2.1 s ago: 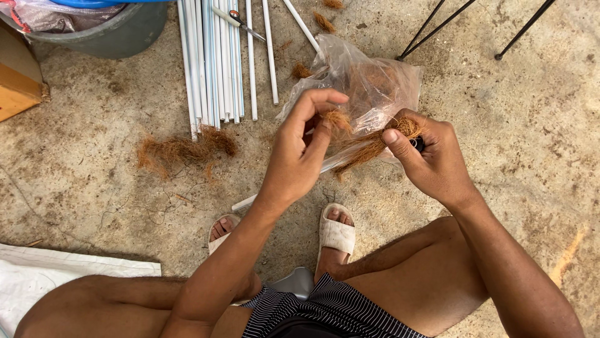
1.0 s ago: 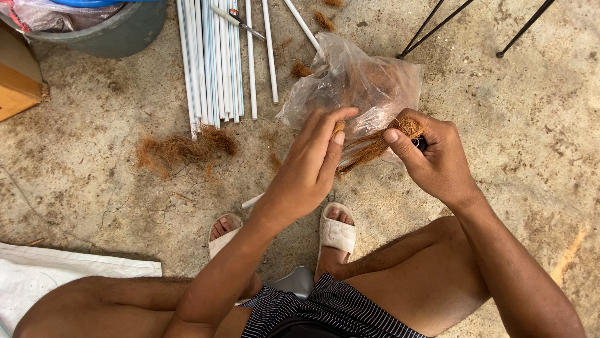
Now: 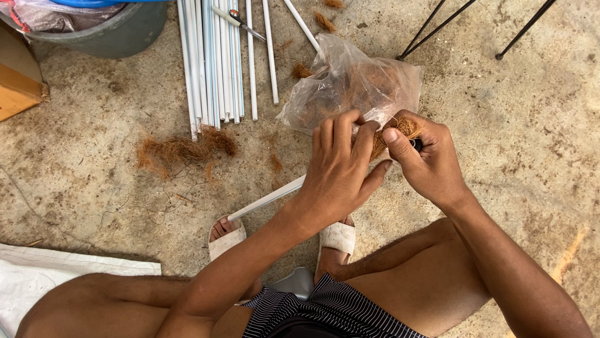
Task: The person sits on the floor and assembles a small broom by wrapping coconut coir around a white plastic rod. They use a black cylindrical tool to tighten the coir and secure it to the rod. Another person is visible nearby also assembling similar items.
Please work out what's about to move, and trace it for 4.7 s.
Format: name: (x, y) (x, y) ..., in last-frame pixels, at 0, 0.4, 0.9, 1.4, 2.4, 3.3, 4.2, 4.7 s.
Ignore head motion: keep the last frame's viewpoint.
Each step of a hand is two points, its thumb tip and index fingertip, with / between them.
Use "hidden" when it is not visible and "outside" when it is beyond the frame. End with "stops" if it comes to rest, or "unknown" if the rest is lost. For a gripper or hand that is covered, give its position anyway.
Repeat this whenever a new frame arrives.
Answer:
white rod wrapped with coir: (323, 171) (316, 164) (318, 163) (311, 151) (323, 191) (212, 183) (166, 210) (160, 178)
black thread spool: (415, 145) (412, 139) (427, 138) (425, 134) (393, 134) (407, 208) hidden hidden
left hand: (386, 163)/(371, 125) (366, 135)/(368, 130) (395, 166)/(377, 122) (390, 140)/(381, 114) (338, 125)/(355, 148) (352, 194)/(350, 172) (319, 178)/(300, 166) (289, 134)/(277, 129)
right hand: (387, 133)/(386, 149) (379, 136)/(390, 143) (397, 123)/(395, 135) (395, 118)/(393, 133) (394, 105)/(382, 144) (381, 213)/(375, 198) (327, 153)/(329, 172) (315, 173)/(318, 187)

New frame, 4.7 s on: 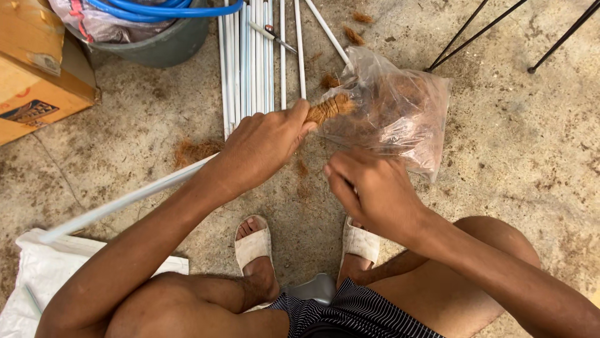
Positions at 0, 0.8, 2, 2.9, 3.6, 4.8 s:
white rod wrapped with coir: (199, 168) (204, 199) (205, 193) (231, 205) (274, 177) (224, 175)
black thread spool: hidden (385, 136) hidden (384, 116) (374, 159) hidden
left hand: (315, 132)/(303, 128) (350, 218)/(336, 195) (327, 183)/(311, 172) (360, 232)/(334, 216) (312, 120)/(314, 151) (324, 156)/(313, 136)
right hand: (338, 168)/(341, 182) (337, 146)/(383, 159) (329, 198)/(360, 210) (339, 118)/(369, 152) (354, 141)/(359, 180) (330, 178)/(360, 191)

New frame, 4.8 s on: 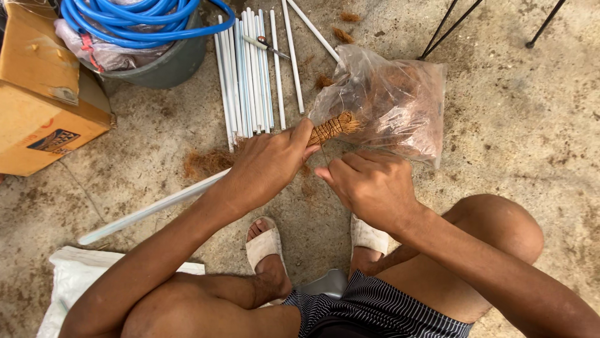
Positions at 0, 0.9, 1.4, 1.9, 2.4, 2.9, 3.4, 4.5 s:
white rod wrapped with coir: (221, 178) (256, 194) (271, 173) (283, 167) (270, 171) (268, 165) (234, 175) (301, 166)
black thread spool: hidden (358, 156) (372, 141) (366, 138) (361, 136) (356, 134) (355, 147) (370, 121)
left hand: (316, 153)/(304, 134) (344, 221)/(328, 206) (309, 129)/(324, 121) (312, 122)/(328, 110) (306, 123)/(301, 103) (311, 123)/(299, 97) (321, 140)/(318, 125) (342, 137)/(334, 117)
right hand: (321, 172)/(353, 183) (329, 172)/(338, 169) (347, 135)/(348, 154) (364, 104)/(355, 126) (348, 120)/(332, 132) (339, 141)/(329, 153) (341, 124)/(337, 129) (334, 123)/(336, 143)

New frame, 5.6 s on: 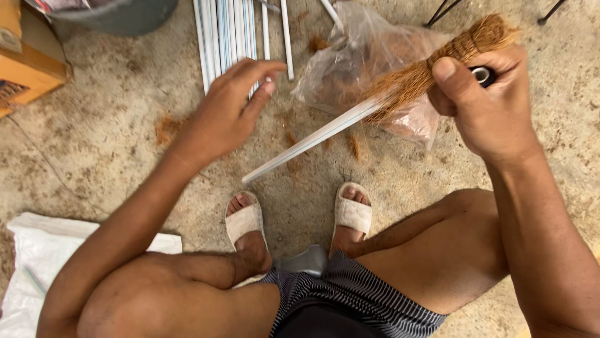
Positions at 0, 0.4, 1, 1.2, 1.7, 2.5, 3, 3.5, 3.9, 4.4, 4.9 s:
white rod wrapped with coir: (370, 106) (321, 145) (293, 139) (292, 121) (244, 135) (274, 156) (263, 167) (280, 153) (282, 151) (273, 164) (271, 153)
black thread spool: (482, 76) (374, 100) (353, 96) (348, 92) (321, 137) (366, 100) (331, 100) (323, 125) (316, 120) (305, 122) (281, 91)
left hand: (277, 85)/(286, 74) (306, 126)/(324, 100) (323, 110)/(330, 93) (314, 91)/(318, 77) (308, 109)/(289, 77) (294, 121)/(320, 153) (306, 122)/(317, 160) (304, 118)/(317, 155) (304, 107)/(311, 148) (294, 93)/(314, 135) (255, 68)/(289, 103)
right hand: (440, 63)/(460, 110) (346, 107)/(373, 127) (321, 102)/(320, 116) (317, 91)/(319, 105) (312, 133)/(313, 138) (350, 122)/(333, 113) (329, 120)/(322, 101) (325, 136)/(319, 108) (319, 123)/(321, 103) (308, 116)/(304, 95) (278, 126)/(297, 97)

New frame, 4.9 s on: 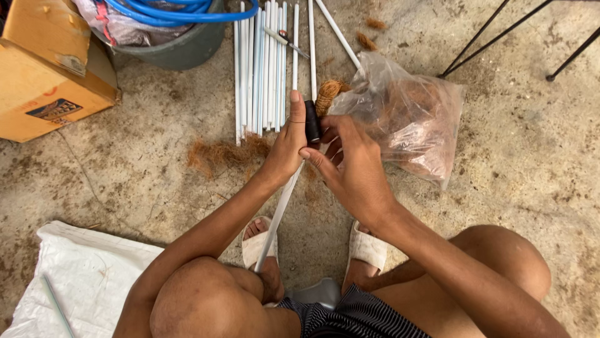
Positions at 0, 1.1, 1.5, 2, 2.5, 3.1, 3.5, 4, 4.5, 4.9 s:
white rod wrapped with coir: (295, 177) (297, 165) (301, 159) (297, 148) (301, 147) (298, 188) (318, 227) (268, 201) (266, 165) (279, 150)
black thread spool: (311, 123) (374, 117) (396, 97) (361, 102) (333, 126) (400, 93) (356, 84) (288, 45) (417, 117) (374, 158)
left hand: (291, 103)/(314, 134) (297, 103)/(318, 124) (301, 108)/(323, 115) (304, 118)/(304, 96) (297, 129)/(316, 120) (293, 147)/(311, 168) (343, 217)/(335, 243) (354, 191)/(336, 199) (307, 118)/(312, 112) (282, 97)/(296, 114)
right hand: (308, 153)/(326, 130) (363, 137)/(349, 111) (390, 107)/(361, 123) (346, 113)/(340, 116) (328, 144)/(335, 142) (389, 105)/(380, 116) (356, 93)/(347, 107) (290, 80)/(297, 89) (408, 142)/(392, 151) (369, 185)/(359, 197)

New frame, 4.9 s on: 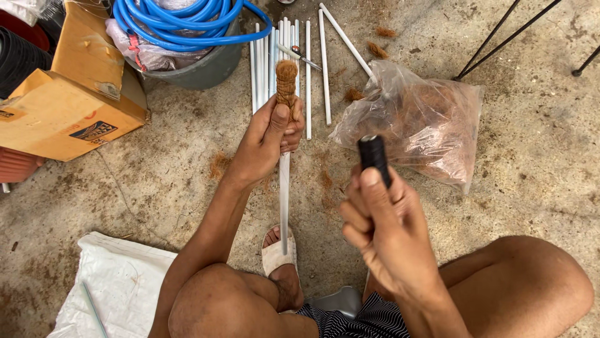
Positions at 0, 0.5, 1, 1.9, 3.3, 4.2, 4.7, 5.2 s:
white rod wrapped with coir: (285, 158) (279, 164) (277, 167) (299, 156) (282, 182) (258, 223) stops
black thread spool: (374, 161) (403, 147) (467, 130) (399, 131) (355, 183) (346, 205) stops
loose clump of coir: (219, 166) (219, 166) (219, 166) (219, 166) (219, 166) (219, 166) (219, 166) (190, 82)
left hand: (285, 108)/(300, 123) (262, 107)/(284, 127) (276, 128)/(297, 144) (293, 113)/(305, 110) (298, 178)/(294, 179) (279, 169)/(272, 157) (243, 153)/(225, 143) (206, 161)/(209, 161)
right hand: (369, 188)/(361, 200) (391, 166)/(380, 177) (451, 147)/(445, 166) (386, 147)/(376, 164) (353, 187)/(347, 194) (355, 194)/(363, 208) (321, 173)/(325, 174) (339, 173)/(340, 175)

